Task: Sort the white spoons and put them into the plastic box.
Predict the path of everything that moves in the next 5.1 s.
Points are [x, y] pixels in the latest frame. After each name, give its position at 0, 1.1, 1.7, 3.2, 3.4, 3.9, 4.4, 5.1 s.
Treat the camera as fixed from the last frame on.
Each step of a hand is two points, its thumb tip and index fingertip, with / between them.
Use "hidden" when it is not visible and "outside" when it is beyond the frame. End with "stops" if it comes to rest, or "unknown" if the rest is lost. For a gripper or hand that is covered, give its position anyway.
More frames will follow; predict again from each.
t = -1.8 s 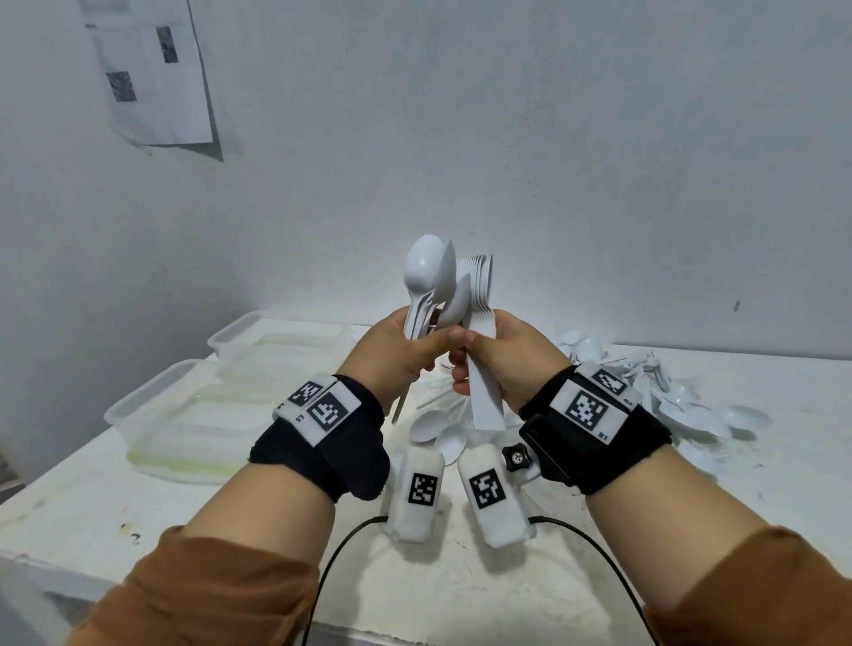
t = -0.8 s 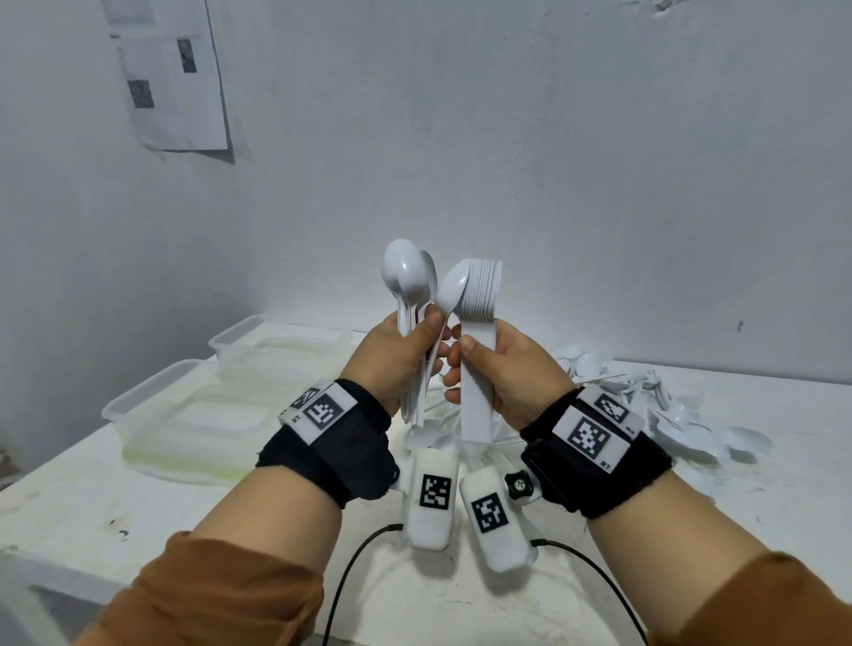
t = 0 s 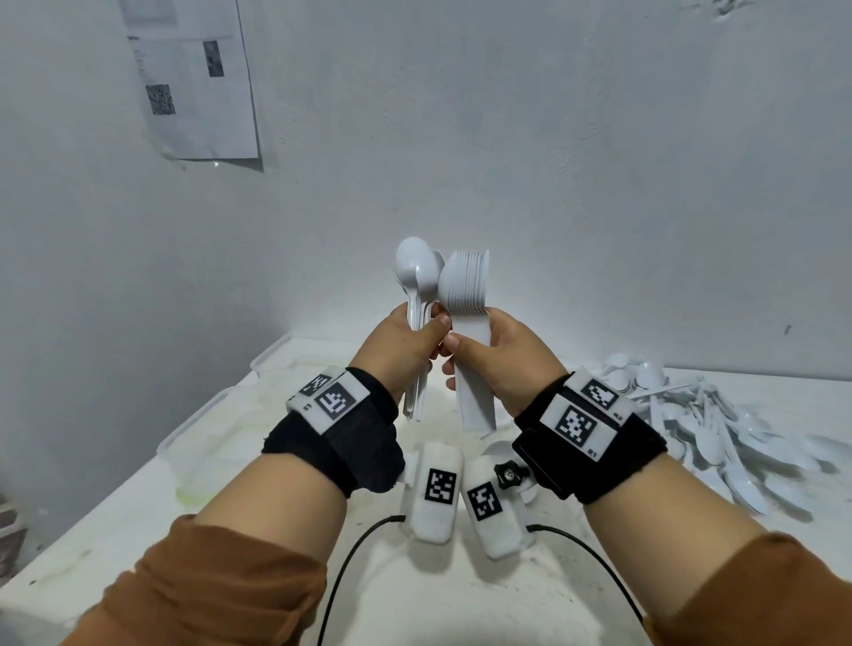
nested stack of white plastic spoons: [470, 333] [404, 321] [429, 301] [478, 303] [481, 301] [476, 306] [451, 315] [458, 308]
loose bunch of white plastic spoons: [418, 309] [341, 297] [364, 291] [398, 296] [401, 297] [394, 297] stops
left hand: [444, 313]/[448, 320] [377, 305]/[374, 321] [394, 282]/[407, 291] [408, 274]/[427, 301] [411, 282]/[426, 300] [411, 290]/[413, 288] [430, 292]/[423, 289] [421, 295]/[429, 299]
right hand: [441, 333]/[443, 327] [370, 315]/[375, 320] [374, 293]/[390, 301] [454, 304]/[453, 300] [458, 299]/[457, 295] [454, 304]/[454, 301] [428, 316]/[422, 321] [427, 307]/[422, 311]

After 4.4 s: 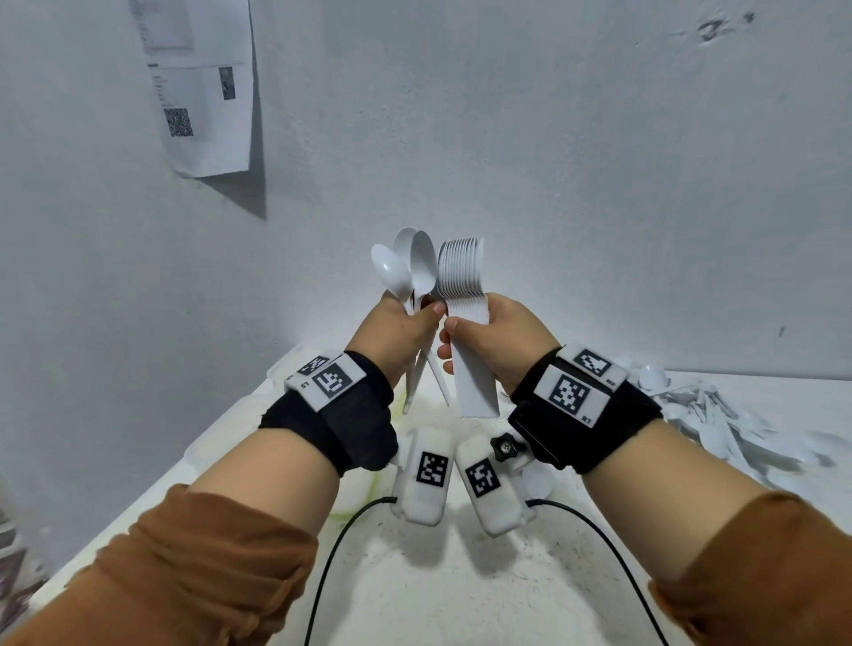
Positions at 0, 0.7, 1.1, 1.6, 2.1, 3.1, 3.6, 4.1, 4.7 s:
nested stack of white plastic spoons: [467, 320] [473, 313] [486, 309] [484, 296] [472, 297] [484, 295] [485, 287] [493, 276] [514, 269]
loose bunch of white plastic spoons: [413, 300] [413, 300] [407, 296] [413, 290] [417, 293] [416, 284] [431, 284] [436, 271] [447, 262]
left hand: [448, 298]/[438, 297] [438, 302]/[446, 305] [420, 273]/[438, 285] [425, 279]/[433, 294] [438, 281]/[443, 294] [428, 273]/[448, 272] [449, 282]/[463, 280] [455, 270]/[468, 275] [452, 218]/[468, 259]
right hand: [446, 321]/[441, 325] [444, 313]/[440, 316] [467, 310]/[466, 306] [464, 298]/[465, 293] [454, 303]/[449, 297] [469, 299]/[463, 295] [468, 288]/[461, 280] [473, 282]/[467, 286] [501, 273]/[497, 263]

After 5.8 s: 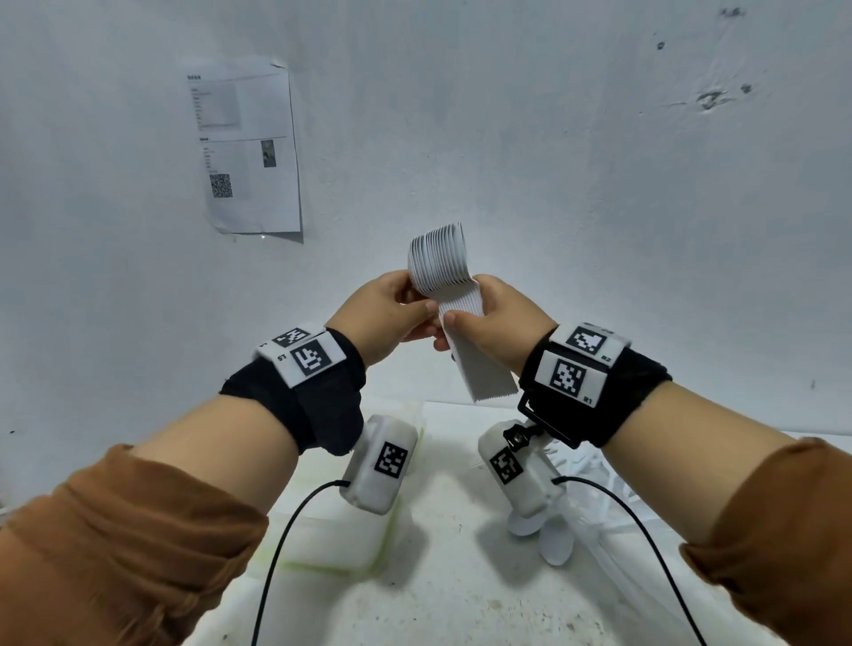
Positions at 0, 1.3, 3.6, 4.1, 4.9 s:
nested stack of white plastic spoons: [459, 306] [368, 394] [399, 530] [400, 536] [394, 529]
left hand: [432, 302]/[445, 289] [267, 356]/[275, 363] [252, 516]/[262, 473] [250, 515]/[261, 473] [245, 472]/[254, 438]
right hand: [443, 308]/[440, 300] [274, 424]/[284, 375] [278, 553]/[292, 513] [278, 528]/[290, 507] [275, 470]/[290, 463]

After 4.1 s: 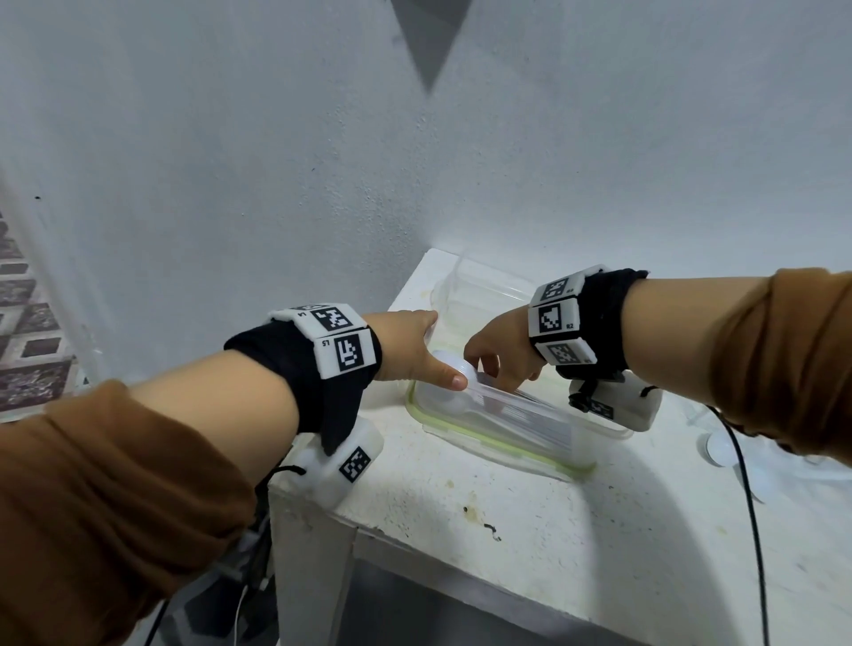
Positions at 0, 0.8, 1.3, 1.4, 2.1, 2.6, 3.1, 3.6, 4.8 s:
handful of white plastic spoons: hidden hidden hidden hidden [726, 450] [729, 456] [771, 407] [761, 360] [712, 422]
handful of white plastic spoons: hidden hidden hidden hidden [753, 474] [749, 474] [770, 442] [749, 373] [775, 361]
left hand: [468, 385]/[440, 334] [484, 340]/[459, 296] [685, 354]/[669, 354] [731, 374]/[707, 383] [740, 430]/[729, 414] [722, 441]/[726, 424] [784, 401]/[767, 402] [740, 373]/[761, 364] [703, 434]/[688, 413]
right hand: [482, 402]/[477, 379] [501, 342]/[510, 337] [707, 367]/[735, 389] [748, 393]/[775, 410] [799, 454]/[751, 432] [792, 453]/[751, 438] [809, 420]/[786, 417] [764, 396]/[762, 399] [791, 386]/[795, 394]

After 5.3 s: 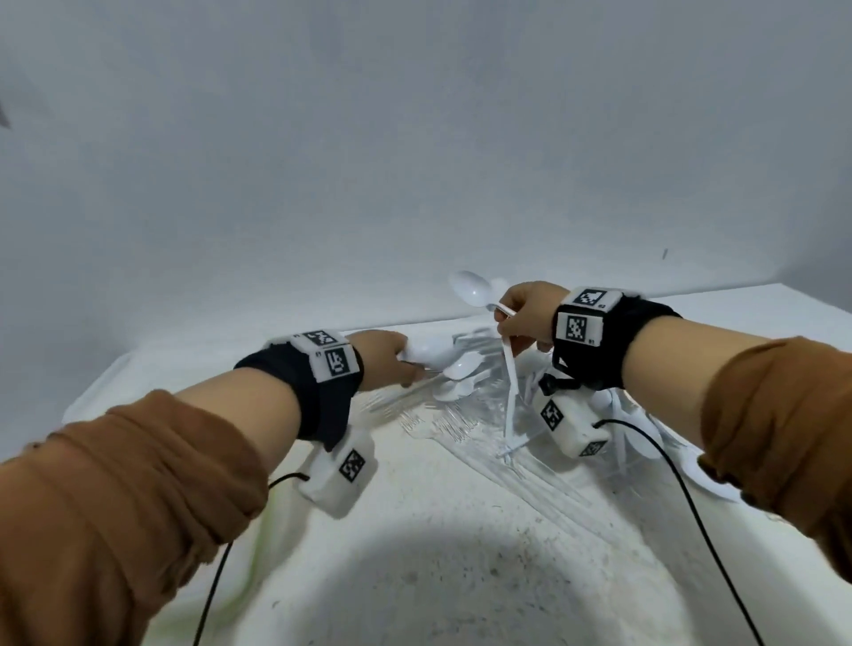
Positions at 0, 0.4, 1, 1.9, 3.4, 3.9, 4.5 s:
handful of white plastic spoons: [421, 350] [436, 355] [444, 313] [493, 344] [535, 336] [559, 377] [572, 357]
handful of white plastic spoons: [487, 298] [522, 281] [557, 295] [570, 297] [650, 279] [686, 337] [690, 417]
left hand: [421, 367]/[409, 374] [432, 370]/[414, 368] [438, 330]/[425, 338] [503, 385]/[481, 375] [558, 374]/[513, 344] [563, 423]/[541, 410] [568, 392]/[549, 397]
right hand: [505, 326]/[499, 321] [545, 300]/[526, 311] [572, 318]/[572, 319] [589, 310]/[603, 314] [644, 302]/[665, 311] [685, 369]/[708, 360] [729, 461]/[707, 445]

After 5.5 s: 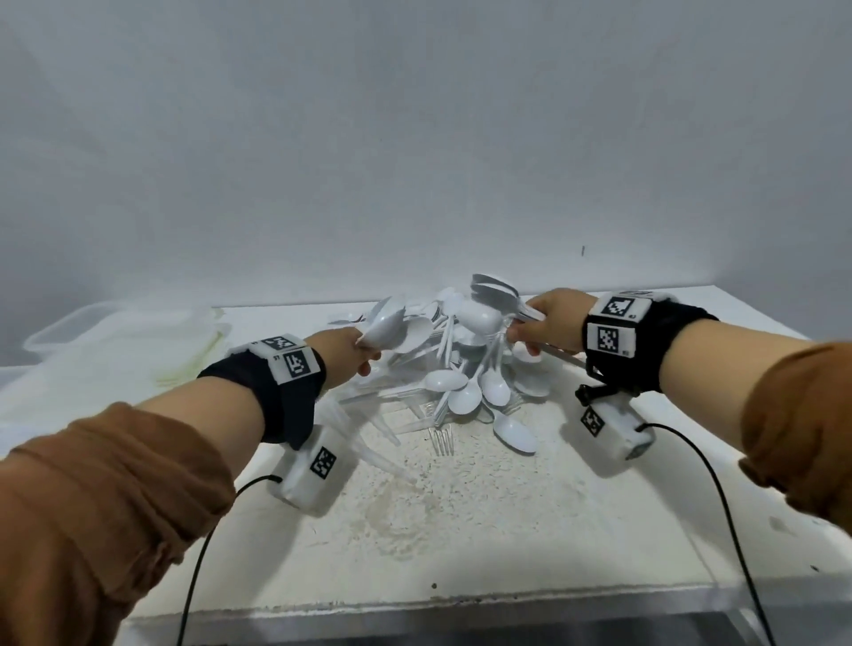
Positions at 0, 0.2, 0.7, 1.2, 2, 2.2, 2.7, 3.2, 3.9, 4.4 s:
handful of white plastic spoons: [378, 330] [394, 333] [413, 353] [417, 363] [403, 302] [419, 296] [444, 299] [463, 310] [486, 383] [498, 386]
handful of white plastic spoons: [506, 302] [513, 273] [511, 282] [503, 284] [505, 277] [496, 291] [498, 285] [534, 267] [550, 300] [548, 304]
left hand: [373, 343]/[376, 358] [397, 354]/[388, 362] [407, 384]/[394, 372] [416, 406]/[403, 385] [411, 328]/[404, 328] [427, 315]/[415, 324] [448, 313]/[434, 328] [467, 344]/[452, 334] [459, 399]/[464, 400] [467, 404]/[472, 405]
right hand: [503, 331]/[529, 346] [513, 298]/[532, 315] [516, 313]/[526, 309] [513, 310]/[523, 312] [515, 301]/[530, 302] [514, 310]/[515, 310] [506, 311]/[520, 316] [541, 299]/[544, 300] [546, 324]/[566, 341] [544, 333]/[555, 341]

